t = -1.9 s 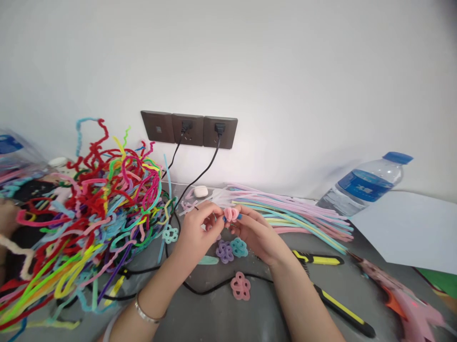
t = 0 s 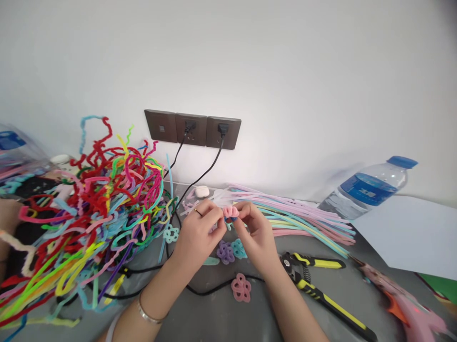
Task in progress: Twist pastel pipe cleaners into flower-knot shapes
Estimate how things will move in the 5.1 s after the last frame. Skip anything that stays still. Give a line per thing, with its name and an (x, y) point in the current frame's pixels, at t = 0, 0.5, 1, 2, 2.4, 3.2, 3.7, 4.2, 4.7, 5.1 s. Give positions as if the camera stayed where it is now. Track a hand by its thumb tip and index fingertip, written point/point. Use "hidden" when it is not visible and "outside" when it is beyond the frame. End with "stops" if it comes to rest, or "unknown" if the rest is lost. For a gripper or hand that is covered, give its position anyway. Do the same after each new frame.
pink twisted pipe cleaner knot: (230, 212) (229, 213) (230, 205) (227, 211) (229, 214) (237, 230) (242, 242) (237, 236) (237, 221) (238, 220)
left hand: (218, 216)/(225, 225) (219, 217)/(226, 224) (217, 211)/(219, 209) (223, 207)/(223, 205) (227, 216)/(227, 212) (237, 232)/(239, 228) (246, 244)/(244, 240) (240, 238)/(239, 233) (220, 212)/(232, 209) (225, 219)/(230, 221)
right hand: (234, 216)/(237, 224) (232, 220)/(233, 226) (239, 209)/(238, 215) (235, 213)/(233, 218) (232, 214)/(231, 218) (234, 230)/(233, 234) (238, 239)/(238, 242) (232, 234)/(224, 233) (238, 220)/(230, 224) (238, 221)/(231, 226)

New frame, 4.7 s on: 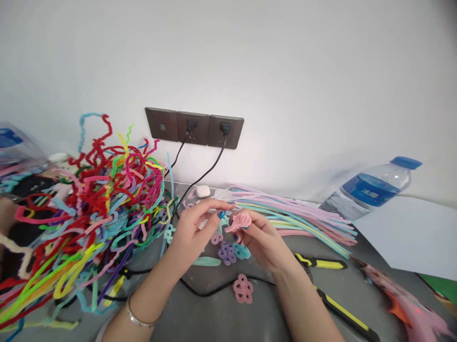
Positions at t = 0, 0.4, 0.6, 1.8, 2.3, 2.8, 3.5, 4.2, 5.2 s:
left hand: (223, 213)/(236, 210) (227, 220)/(233, 222) (225, 218)/(229, 220) (224, 217)/(228, 219) (224, 222)/(236, 222) (230, 223)/(236, 226) (227, 217)/(229, 218) (229, 227)/(223, 217) (233, 225)/(238, 223)
right hand: (242, 221)/(233, 225) (241, 222)/(234, 227) (239, 220)/(232, 225) (244, 213)/(242, 216) (241, 213)/(238, 217) (243, 213)/(235, 216) (242, 210)/(229, 213) (239, 216)/(239, 222) (239, 218)/(239, 220)

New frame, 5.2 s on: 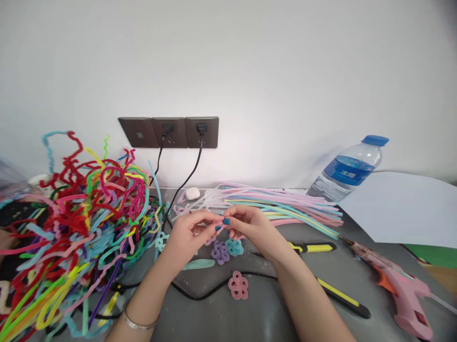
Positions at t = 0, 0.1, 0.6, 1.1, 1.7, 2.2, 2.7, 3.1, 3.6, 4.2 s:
pink twisted pipe cleaner knot: (219, 222) (218, 222) (218, 221) (215, 209) (211, 206) (210, 208) (206, 213) (207, 218) (210, 230) (208, 224)
left hand: (218, 226)/(223, 223) (219, 227)/(222, 222) (220, 227)/(222, 218) (215, 214)/(210, 214) (213, 211)/(208, 200) (215, 212)/(211, 201) (212, 212)/(213, 206) (212, 216)/(220, 209) (215, 231)/(223, 228) (214, 224)/(219, 208)
right hand: (221, 218)/(224, 220) (221, 217)/(224, 220) (220, 212)/(225, 216) (212, 224)/(219, 216) (214, 221)/(212, 218) (218, 217)/(215, 220) (219, 218)/(214, 224) (219, 220)/(217, 227) (219, 230)/(220, 235) (221, 227)/(219, 228)

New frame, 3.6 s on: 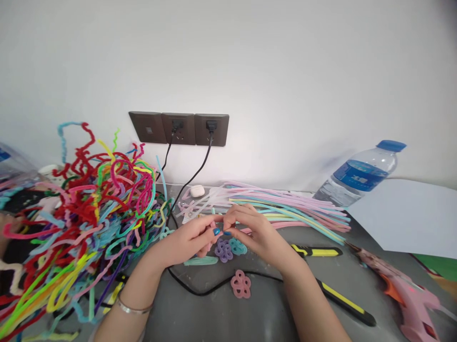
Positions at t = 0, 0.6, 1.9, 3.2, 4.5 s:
pink twisted pipe cleaner knot: (216, 227) (214, 221) (226, 207) (221, 206) (224, 211)
left hand: (221, 228)/(229, 226) (221, 221)/(226, 206) (215, 219)/(221, 222) (209, 214)/(213, 216) (212, 214)/(216, 216)
right hand: (226, 228)/(226, 232) (228, 225)/(226, 225) (231, 212)/(233, 214) (224, 212)/(225, 213) (231, 211)/(227, 208)

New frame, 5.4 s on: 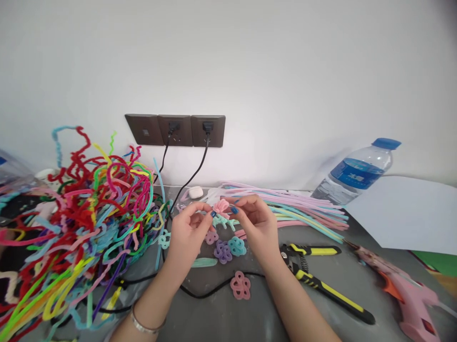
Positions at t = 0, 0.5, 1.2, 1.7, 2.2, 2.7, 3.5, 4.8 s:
pink twisted pipe cleaner knot: (222, 207) (223, 212) (220, 214) (224, 218) (227, 215) (224, 216) (224, 217) (207, 217)
left hand: (212, 214)/(212, 213) (214, 218)/(215, 216) (216, 217)/(216, 219) (216, 217)/(218, 222) (221, 218)/(220, 220) (215, 220)/(219, 223) (219, 211)/(223, 210) (218, 211)/(205, 218)
right hand: (233, 207)/(234, 208) (231, 211)/(227, 210) (226, 212)/(228, 216) (227, 213)/(226, 216) (234, 211)/(232, 214) (230, 214)/(228, 214) (230, 215)/(230, 220) (217, 226)/(218, 217)

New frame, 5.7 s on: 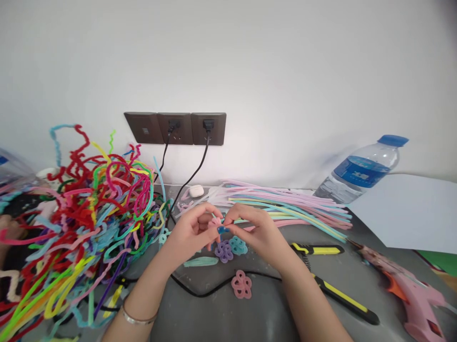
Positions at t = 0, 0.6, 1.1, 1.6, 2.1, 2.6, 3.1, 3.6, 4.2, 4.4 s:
pink twisted pipe cleaner knot: (216, 221) (212, 213) (213, 206) (219, 208) (230, 223) (230, 232) (231, 227) (236, 243) (237, 238) (236, 237)
left hand: (224, 225)/(220, 224) (212, 208)/(207, 210) (218, 210)/(217, 200) (221, 213)/(220, 219) (225, 226)/(231, 230) (225, 232)/(231, 238) (224, 229)/(228, 237) (233, 249)/(230, 259) (235, 233)/(228, 249) (237, 234)/(234, 246)
right hand: (224, 224)/(225, 231) (218, 215)/(219, 222) (220, 218)/(221, 231) (217, 221)/(219, 231) (231, 217)/(229, 219) (234, 232)/(232, 232) (234, 230)/(232, 229) (235, 237)/(234, 240) (231, 224)/(235, 229) (229, 225)/(231, 229)

